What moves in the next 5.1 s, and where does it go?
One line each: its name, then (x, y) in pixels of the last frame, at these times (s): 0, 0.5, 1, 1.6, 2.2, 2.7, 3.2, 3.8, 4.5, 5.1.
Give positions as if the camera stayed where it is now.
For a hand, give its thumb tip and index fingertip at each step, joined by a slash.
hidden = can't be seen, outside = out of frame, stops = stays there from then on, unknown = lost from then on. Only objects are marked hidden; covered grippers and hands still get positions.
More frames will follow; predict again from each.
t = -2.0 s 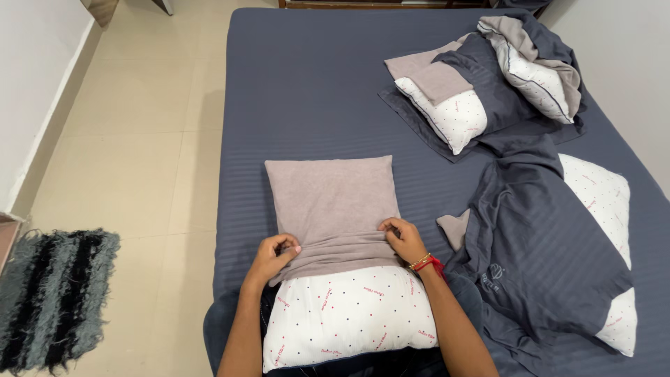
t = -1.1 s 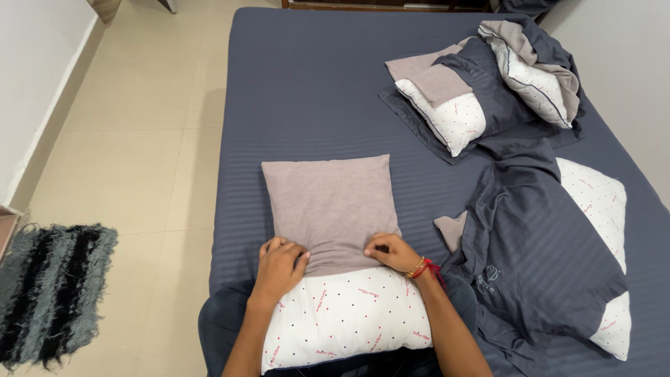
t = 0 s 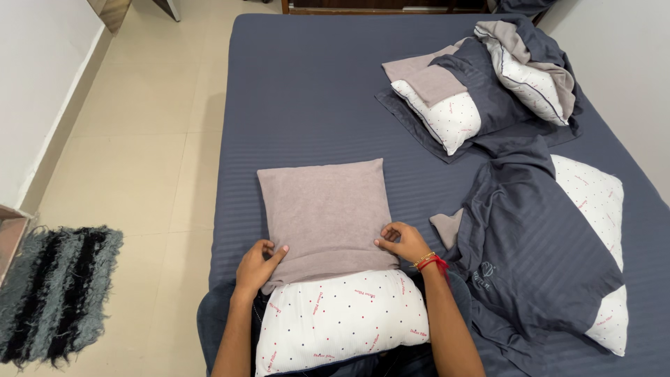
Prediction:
left hand: (288, 246)/(274, 249) (282, 252)/(282, 260) (295, 253)/(294, 250) (302, 252)/(301, 246) (294, 246)/(292, 253) (293, 244)/(283, 263) (293, 241)/(284, 259) (297, 248)/(282, 267) (293, 248)/(284, 264) (277, 249)/(277, 249)
right hand: (376, 243)/(385, 239) (378, 233)/(386, 235) (359, 249)/(359, 230) (357, 248)/(355, 227) (361, 237)/(363, 240) (361, 240)/(363, 245) (365, 240)/(370, 243) (373, 246)/(381, 252) (385, 246)/(387, 248) (397, 247)/(404, 258)

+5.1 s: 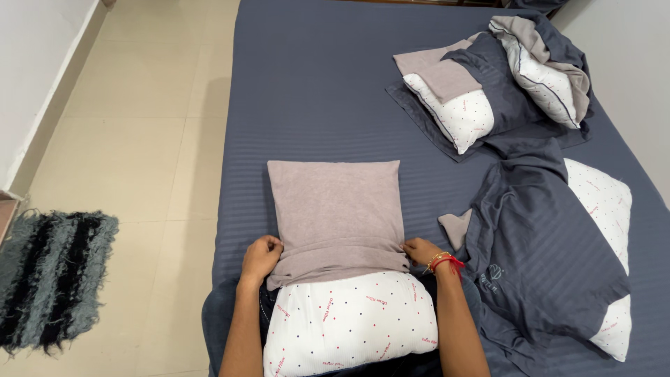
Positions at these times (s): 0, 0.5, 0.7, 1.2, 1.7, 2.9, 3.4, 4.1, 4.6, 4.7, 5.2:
mauve pillowcase: (337, 220) (335, 218) (334, 201) (327, 185) (327, 182) (328, 183) (324, 190) (329, 184) (326, 183) (327, 184) (331, 188)
white dotted pillow: (351, 319) (349, 320) (347, 304) (342, 275) (342, 274) (342, 277) (346, 279) (347, 261) (348, 256) (349, 252) (288, 257)
left hand: (281, 244)/(280, 244) (286, 244)/(291, 232) (285, 228)/(288, 207) (277, 212)/(272, 216) (308, 229)/(302, 227) (324, 245)/(328, 240) (343, 286)/(341, 244) (342, 261)/(351, 239) (342, 259)/(347, 239) (338, 252)/(343, 235) (328, 227)/(331, 220)
right hand: (402, 246)/(408, 256) (395, 242)/(400, 247) (394, 220)/(398, 224) (380, 214)/(391, 220) (371, 223)/(377, 226) (356, 240)/(358, 234) (383, 243)/(378, 233) (387, 239)/(388, 225) (387, 233)/(395, 225) (386, 232)/(392, 226) (373, 272)/(377, 260)

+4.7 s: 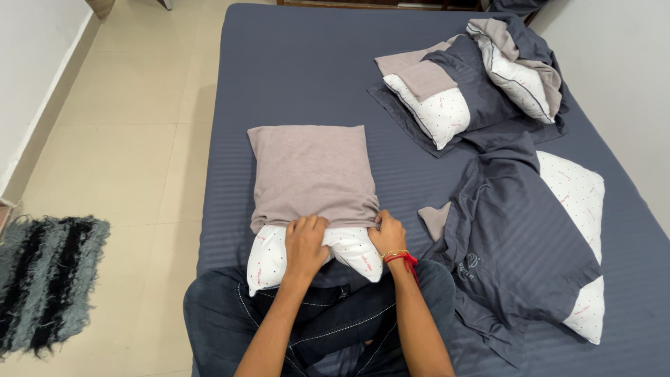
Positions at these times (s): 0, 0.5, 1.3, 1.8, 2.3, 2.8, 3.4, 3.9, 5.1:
mauve pillowcase: (313, 178) (315, 181) (319, 189) (317, 199) (320, 210) (313, 211) (321, 213) (312, 174) (309, 172)
white dotted pillow: (335, 243) (275, 247) (305, 266) (335, 271) (368, 291) (363, 290) (363, 299) (306, 259) (319, 255)
left hand: (323, 242)/(327, 225) (313, 219)/(316, 212) (268, 242)/(267, 224) (255, 290)/(262, 268) (297, 285)/(280, 262) (300, 271)/(298, 272) (290, 209)/(270, 203) (258, 190)/(258, 198) (286, 243)/(309, 216)
right hand: (372, 225)/(378, 219) (356, 261)/(361, 250) (356, 256)/(361, 253) (361, 253)/(367, 248) (375, 264)/(362, 256) (362, 243)/(362, 243) (354, 208)/(372, 200) (373, 189)/(375, 194) (341, 228)/(340, 218)

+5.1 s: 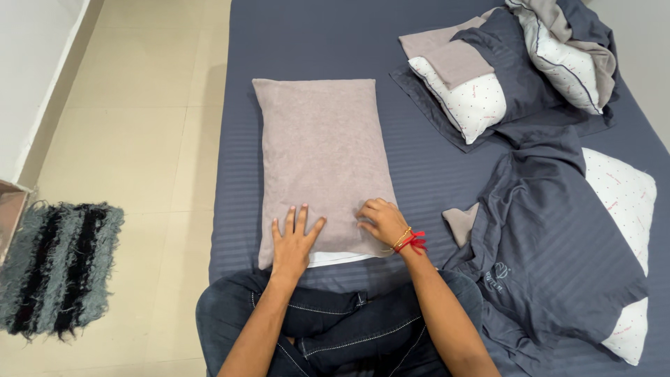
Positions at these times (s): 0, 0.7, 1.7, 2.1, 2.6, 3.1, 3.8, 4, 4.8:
left hand: (299, 244)/(324, 216) (318, 252)/(320, 247) (301, 234)/(305, 219) (278, 262)/(285, 247) (290, 260)/(287, 254) (298, 256)/(293, 252) (335, 190)/(321, 162) stops
right hand: (358, 228)/(357, 217) (350, 244)/(353, 223) (349, 235)/(338, 221) (354, 239)/(347, 238) (352, 247)/(349, 245) (351, 252)/(351, 247) (335, 189)/(345, 163) stops

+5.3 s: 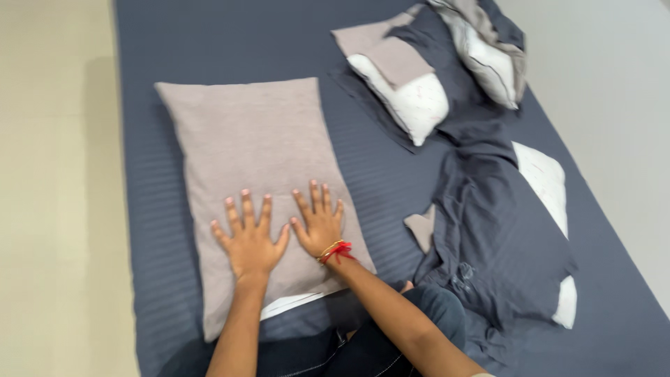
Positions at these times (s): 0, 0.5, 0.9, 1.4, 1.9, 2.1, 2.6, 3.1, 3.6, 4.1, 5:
mauve pillowcase: (264, 192) (270, 188) (267, 193) (255, 200) (278, 162) (275, 165) (273, 163) (275, 164) (277, 172) (269, 165) (275, 160)
white dotted pillow: (286, 305) (297, 300) (283, 306) (267, 314) (278, 279) (282, 266) (290, 264) (284, 263) (291, 264) (299, 266) (290, 264)
left hand: (287, 225)/(268, 196) (288, 221)/(270, 192) (281, 235)/(261, 206) (233, 248)/(202, 230) (233, 218)/(208, 205) (214, 226)/(213, 233) (216, 242)/(207, 253) (220, 255)/(208, 260) (253, 269)/(265, 254) (243, 280)/(251, 273) (295, 223)/(279, 190)
right hand: (292, 219)/(295, 190) (296, 218)/(299, 188) (292, 228)/(296, 199) (308, 226)/(334, 211) (343, 198)/(352, 182) (355, 202)/(353, 206) (359, 207)/(367, 213) (364, 222)/(372, 210) (317, 254)/(306, 236) (331, 246)/(322, 244) (297, 224)/(304, 191)

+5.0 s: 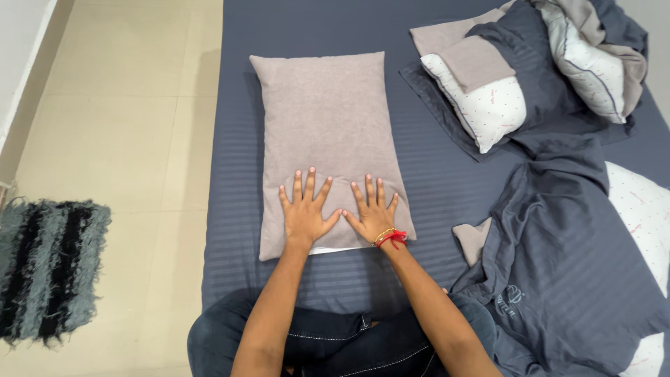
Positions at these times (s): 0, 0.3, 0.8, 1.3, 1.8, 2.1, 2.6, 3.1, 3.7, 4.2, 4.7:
white dotted pillow: (330, 250) (330, 249) (332, 248) (331, 251) (327, 249) (334, 242) (358, 240) (369, 236) (360, 242) (368, 238) (368, 236)
left hand: (339, 212)/(329, 179) (340, 210)/(328, 178) (340, 209)/(328, 178) (342, 212)/(330, 179) (286, 249)/(300, 213) (281, 240)/(268, 218) (280, 239)/(270, 225) (276, 219)/(271, 215) (286, 219)/(271, 214) (295, 225)/(278, 219) (301, 241)/(303, 233)
right hand: (342, 214)/(353, 184) (346, 217)/(350, 184) (347, 215)/(350, 183) (347, 217)/(352, 185) (370, 250)/(380, 200) (402, 228)/(417, 196) (405, 217)/(412, 201) (286, 256)/(288, 243) (286, 239)/(290, 241) (313, 247)/(317, 247) (309, 238)/(313, 244)

